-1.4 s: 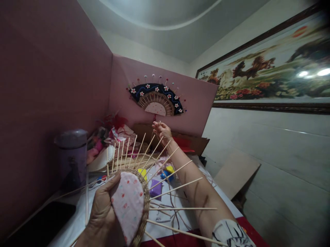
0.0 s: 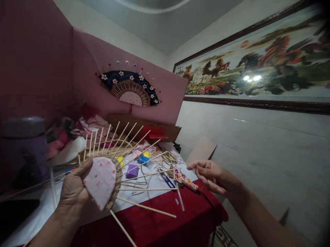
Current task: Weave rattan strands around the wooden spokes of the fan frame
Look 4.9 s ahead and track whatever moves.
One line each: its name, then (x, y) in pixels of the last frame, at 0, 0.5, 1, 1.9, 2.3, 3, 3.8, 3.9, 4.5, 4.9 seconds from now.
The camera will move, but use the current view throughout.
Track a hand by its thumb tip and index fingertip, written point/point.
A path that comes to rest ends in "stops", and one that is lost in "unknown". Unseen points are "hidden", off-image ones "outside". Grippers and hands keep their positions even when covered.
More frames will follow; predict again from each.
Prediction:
fan frame with wooden spokes and pink half-round base: (110, 178) (111, 178) (111, 178) (110, 177) (110, 178) (110, 178) (115, 181) (115, 181) stops
long thin rattan strand: (178, 167) (142, 149) (122, 138) (126, 138) (128, 138) (137, 139) (147, 174) (147, 178) (165, 181) (171, 186)

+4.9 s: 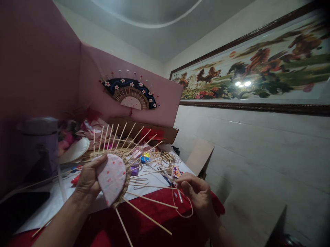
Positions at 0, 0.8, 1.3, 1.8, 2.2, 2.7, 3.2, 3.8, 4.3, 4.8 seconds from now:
long thin rattan strand: (170, 180) (155, 186) (148, 189) (148, 189) (148, 189) (144, 189) (139, 189) (154, 207) stops
floral-patterned hot glue gun: (177, 172) (177, 172) (177, 172) (177, 172) (177, 172) (177, 172) (177, 172) (180, 173) (180, 171) (182, 165)
right hand: (183, 181)/(178, 185) (158, 197)/(157, 198) (148, 205)/(147, 205) (147, 203)/(147, 206) (147, 201)/(146, 207) (142, 204)/(141, 206) (140, 206)/(134, 201) (182, 176)/(181, 172) (181, 178)/(182, 172) (183, 171)/(185, 166)

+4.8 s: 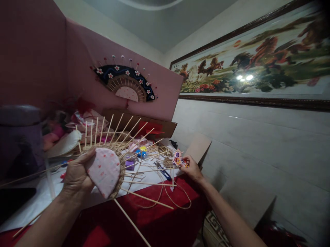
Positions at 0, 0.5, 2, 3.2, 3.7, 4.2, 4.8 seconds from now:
floral-patterned hot glue gun: (179, 160) (181, 153) (170, 172) (166, 181) stops
right hand: (179, 166)/(182, 161) (179, 159)/(184, 153) (170, 183)/(180, 190) (165, 196)/(175, 203) (164, 198)/(169, 205) (163, 196)/(174, 204) (163, 196)/(172, 207)

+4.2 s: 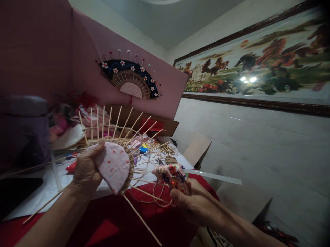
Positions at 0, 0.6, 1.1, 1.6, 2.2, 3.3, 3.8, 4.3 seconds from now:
floral-patterned hot glue gun: (173, 176) (173, 176) (173, 175) (176, 174) (176, 174) (177, 173) (190, 160) (183, 158)
right hand: (170, 191)/(180, 199) (170, 191)/(177, 202) (171, 191)/(173, 200) (174, 189)/(179, 201) (173, 188)/(180, 200) (174, 187)/(189, 206) (191, 171)/(190, 186) (183, 162)/(182, 159)

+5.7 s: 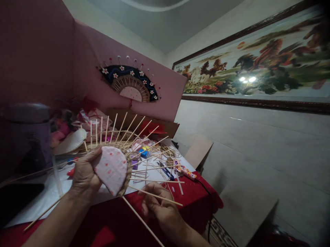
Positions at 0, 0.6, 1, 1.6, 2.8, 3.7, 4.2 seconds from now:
long thin rattan strand: (146, 184) (151, 181) (152, 179) stops
right hand: (145, 194)/(142, 194) (152, 192)/(148, 185) (153, 188)/(148, 181) (155, 189)/(150, 182) stops

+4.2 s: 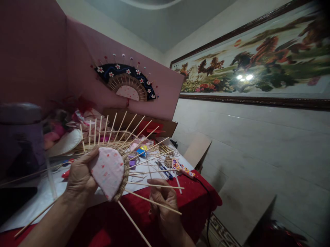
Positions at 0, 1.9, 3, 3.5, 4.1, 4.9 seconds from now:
right hand: (153, 188)/(148, 182) (154, 186)/(149, 183) (153, 181)/(149, 182) (150, 189)/(148, 188) (151, 191)/(149, 195) (153, 194)/(153, 194)

